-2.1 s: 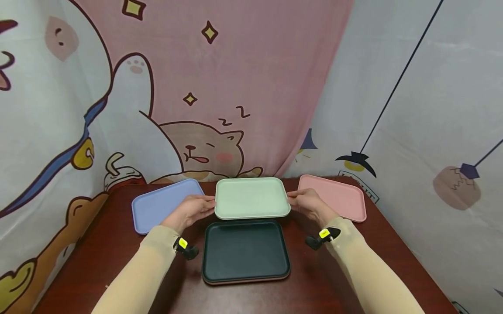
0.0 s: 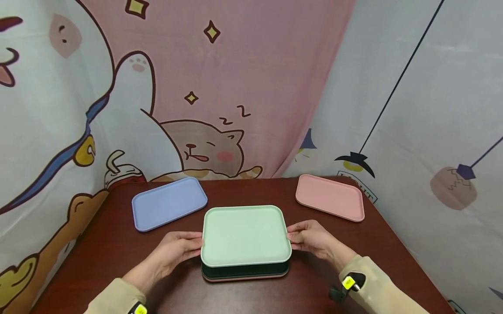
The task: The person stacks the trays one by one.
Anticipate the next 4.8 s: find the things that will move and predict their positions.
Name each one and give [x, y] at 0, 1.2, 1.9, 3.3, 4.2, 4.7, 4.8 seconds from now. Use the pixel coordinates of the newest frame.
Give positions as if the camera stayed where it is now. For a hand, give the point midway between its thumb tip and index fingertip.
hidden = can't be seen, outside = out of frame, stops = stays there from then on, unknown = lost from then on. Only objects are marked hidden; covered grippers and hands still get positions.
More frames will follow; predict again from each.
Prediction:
light green tray: [245, 235] [245, 245] stops
left hand: [209, 241] [210, 250] [209, 252] [205, 251] [175, 227] [157, 220] [154, 220]
right hand: [290, 235] [290, 245] [290, 247] [291, 246] [291, 217] [280, 204] [277, 202]

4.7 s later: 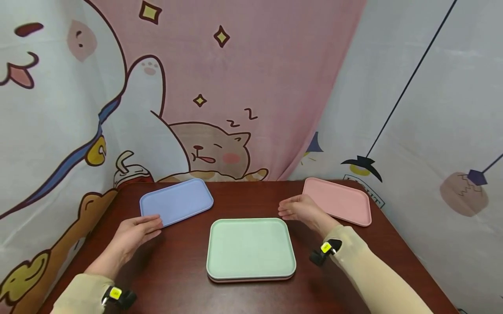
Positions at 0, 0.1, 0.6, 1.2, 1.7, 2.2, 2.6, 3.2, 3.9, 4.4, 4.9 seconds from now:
light blue tray: [176, 203] [176, 203] [176, 203] [176, 203] [176, 203] [176, 203] [176, 204] [176, 204] [180, 197] [191, 192] [209, 193]
left hand: [165, 220] [161, 220] [146, 219] [139, 221] [142, 221] [146, 221] [146, 221] [146, 221] [150, 215] [159, 209] [174, 205]
right hand: [286, 206] [283, 204] [261, 197] [234, 197] [224, 199] [220, 199] [218, 202] [217, 202] [223, 192] [233, 189] [251, 194]

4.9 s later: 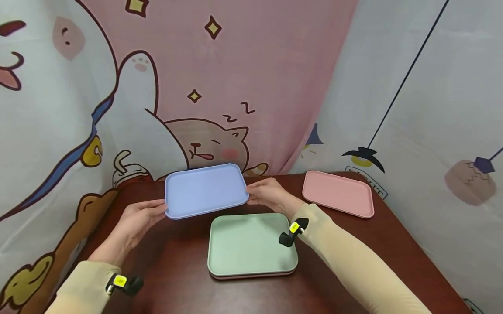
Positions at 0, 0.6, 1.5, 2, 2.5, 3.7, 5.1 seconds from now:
light blue tray: [206, 191] [224, 196] [240, 209] [247, 216] [250, 227] [252, 241] [255, 242]
left hand: [172, 204] [187, 207] [201, 217] [207, 226] [210, 237] [214, 253] [215, 253]
right hand: [250, 191] [270, 202] [289, 217] [295, 227] [298, 238] [298, 250] [300, 251]

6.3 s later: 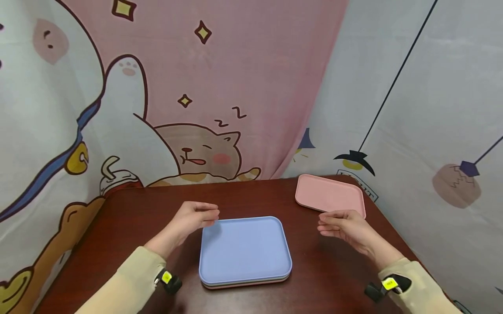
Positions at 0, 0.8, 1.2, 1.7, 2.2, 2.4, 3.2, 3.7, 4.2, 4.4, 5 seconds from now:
pink tray: [330, 196] [330, 196] [330, 196] [330, 196] [330, 196] [330, 196] [327, 197] [328, 201] [328, 203] [327, 202] [317, 196]
left hand: [223, 211] [250, 195] [260, 190] [281, 187] [292, 191] [295, 193] [300, 197] [301, 199] [301, 203] [299, 203] [288, 194]
right hand: [326, 219] [355, 208] [366, 208] [376, 212] [375, 213] [375, 214] [371, 216] [370, 218] [371, 221] [371, 220] [360, 216]

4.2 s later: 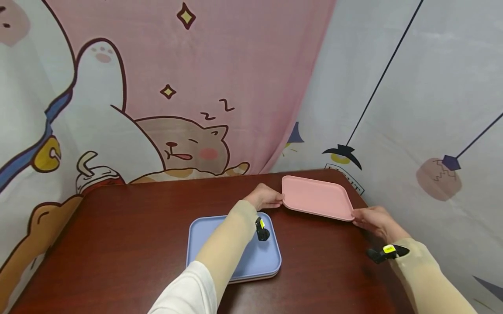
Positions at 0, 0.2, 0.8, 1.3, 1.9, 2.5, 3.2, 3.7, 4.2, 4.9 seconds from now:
pink tray: [317, 198] [316, 197] [306, 192] [294, 193] [275, 200] [260, 207] [246, 216] [241, 222] [237, 228] [234, 238]
left hand: [291, 198] [288, 199] [277, 190] [262, 193] [240, 205] [223, 216] [207, 227] [201, 234] [195, 243] [193, 255]
right hand: [358, 214] [358, 214] [348, 210] [336, 211] [323, 217] [310, 221] [299, 226] [295, 231] [292, 235] [289, 244]

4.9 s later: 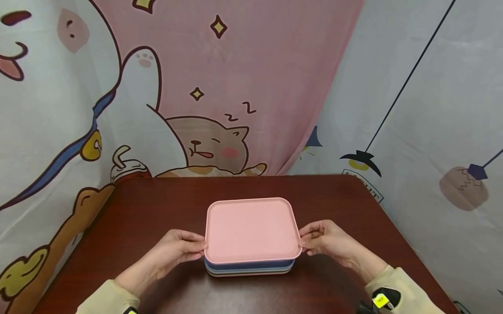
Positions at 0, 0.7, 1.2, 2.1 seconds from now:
right hand: [304, 241] [301, 249] [299, 251] [298, 252]

